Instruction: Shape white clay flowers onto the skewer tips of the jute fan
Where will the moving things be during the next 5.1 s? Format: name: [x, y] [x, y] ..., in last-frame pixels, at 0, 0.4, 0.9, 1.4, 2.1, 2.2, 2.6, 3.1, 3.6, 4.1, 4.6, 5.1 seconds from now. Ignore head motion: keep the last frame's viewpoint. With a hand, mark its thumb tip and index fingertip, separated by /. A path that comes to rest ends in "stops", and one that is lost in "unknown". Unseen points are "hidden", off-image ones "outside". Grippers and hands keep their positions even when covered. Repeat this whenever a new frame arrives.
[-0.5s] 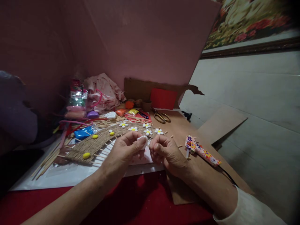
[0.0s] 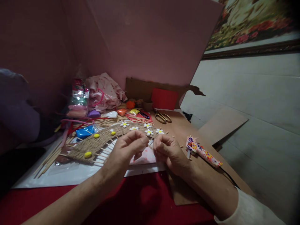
white clay lump: [146, 142] [141, 145] [137, 147] [138, 148] [141, 151] [141, 151] [135, 143] [150, 148] [162, 140] [154, 143] [159, 139] [159, 141]
left hand: [147, 139]/[147, 144] [156, 146]/[150, 145] [155, 148]/[149, 149] [154, 148]/[150, 152] [156, 152]/[149, 156] [156, 151]/[149, 155] [150, 139]/[145, 150] unknown
right hand: [157, 143]/[159, 150] [150, 144]/[154, 147] [151, 146]/[154, 148] [150, 146]/[153, 149] [149, 151]/[150, 154] [149, 150]/[151, 153] [151, 146]/[151, 148] [149, 152]/[150, 147] [158, 145]/[158, 142] [155, 147]/[155, 145] stops

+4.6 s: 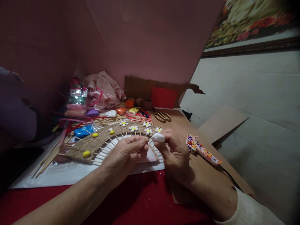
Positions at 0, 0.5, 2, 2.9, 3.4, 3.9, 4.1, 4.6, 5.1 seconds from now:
white clay lump: [158, 137] [158, 139] [142, 141] [140, 144] [137, 147] [136, 144] [137, 145] [139, 148] [140, 139]
left hand: [149, 142]/[150, 143] [150, 145]/[144, 137] [144, 135]/[142, 130] [144, 141]/[146, 130] [144, 139]/[145, 131] [149, 142]/[145, 132] [151, 144]/[146, 133] [153, 145]/[149, 137] [146, 139]/[141, 132]
right hand: [155, 144]/[154, 143] [156, 145]/[155, 144] [161, 134]/[154, 128] [157, 136]/[159, 143] [150, 145]/[152, 149] [150, 147]/[146, 146] [150, 148]/[146, 148] [157, 143]/[155, 148] [153, 140]/[148, 141]

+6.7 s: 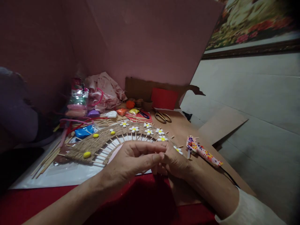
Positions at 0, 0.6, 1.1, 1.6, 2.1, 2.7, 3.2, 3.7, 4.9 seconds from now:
left hand: [164, 157]/[169, 151] [163, 164]/[166, 165] [162, 155]/[167, 154] [152, 143]/[154, 140] [151, 140]/[150, 134] [152, 143]/[154, 136] [153, 144]/[156, 140] [153, 145]/[153, 142] [153, 142]/[148, 147]
right hand: [159, 155]/[146, 162] [155, 169]/[151, 170] [157, 162]/[147, 166] [155, 145]/[163, 153] [156, 146]/[161, 153] [155, 151]/[161, 156] [153, 150]/[161, 156] [152, 154]/[157, 143] [150, 150]/[149, 149]

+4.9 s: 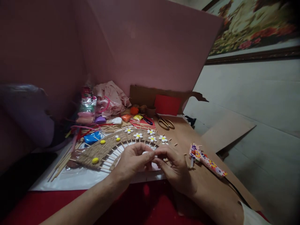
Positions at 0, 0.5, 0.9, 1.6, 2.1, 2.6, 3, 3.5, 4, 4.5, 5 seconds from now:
white clay lump: [147, 154] [146, 153] [146, 152] [146, 156] [145, 156] [144, 157] [143, 154] [141, 154] hidden hidden hidden
small white clay petal: hidden hidden hidden [155, 149] [155, 154] [157, 151] [162, 148] [156, 152] [153, 153] [155, 153] [156, 154]
left hand: [157, 151]/[153, 155] [155, 152]/[151, 152] [154, 151]/[150, 150] [151, 146]/[152, 152] [156, 149]/[152, 159] [149, 143]/[153, 152] [149, 146]/[150, 144] [155, 148]/[154, 153] [155, 146]/[154, 161] [155, 148]/[153, 158] [156, 147]/[156, 160]
right hand: [154, 159]/[153, 157] [154, 158]/[151, 158] [154, 156]/[151, 155] [158, 148]/[155, 150] [156, 155]/[156, 155] [158, 152]/[157, 152] [161, 152]/[159, 151] [157, 155]/[154, 152] [157, 156]/[155, 154] stops

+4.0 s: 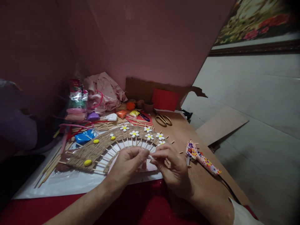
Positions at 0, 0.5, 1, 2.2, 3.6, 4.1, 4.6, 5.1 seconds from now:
left hand: [152, 150]/[150, 165] [152, 152]/[150, 162] [154, 152]/[152, 164] [154, 155]/[151, 165] [155, 156]/[152, 159] [151, 152]/[149, 162] [150, 149]/[148, 162] [152, 154]/[152, 156]

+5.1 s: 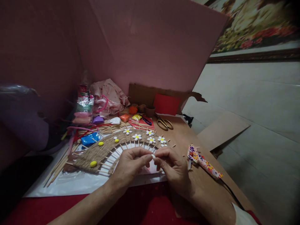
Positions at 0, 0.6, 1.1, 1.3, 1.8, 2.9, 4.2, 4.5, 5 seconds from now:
small white clay petal: [153, 156] [153, 157] [152, 156] [153, 156] [152, 156] [119, 138] stops
left hand: [156, 155]/[155, 157] [154, 152]/[154, 160] [152, 149]/[149, 162] [154, 152]/[151, 161] [151, 150]/[150, 162] [153, 174]/[152, 179] stops
right hand: [156, 159]/[155, 158] [156, 159]/[154, 160] [156, 158]/[155, 159] [155, 159]/[155, 157] [155, 158]/[154, 158] [120, 137]/[120, 138] [126, 137]/[124, 140] [128, 140]/[123, 143] [126, 139]/[122, 143]

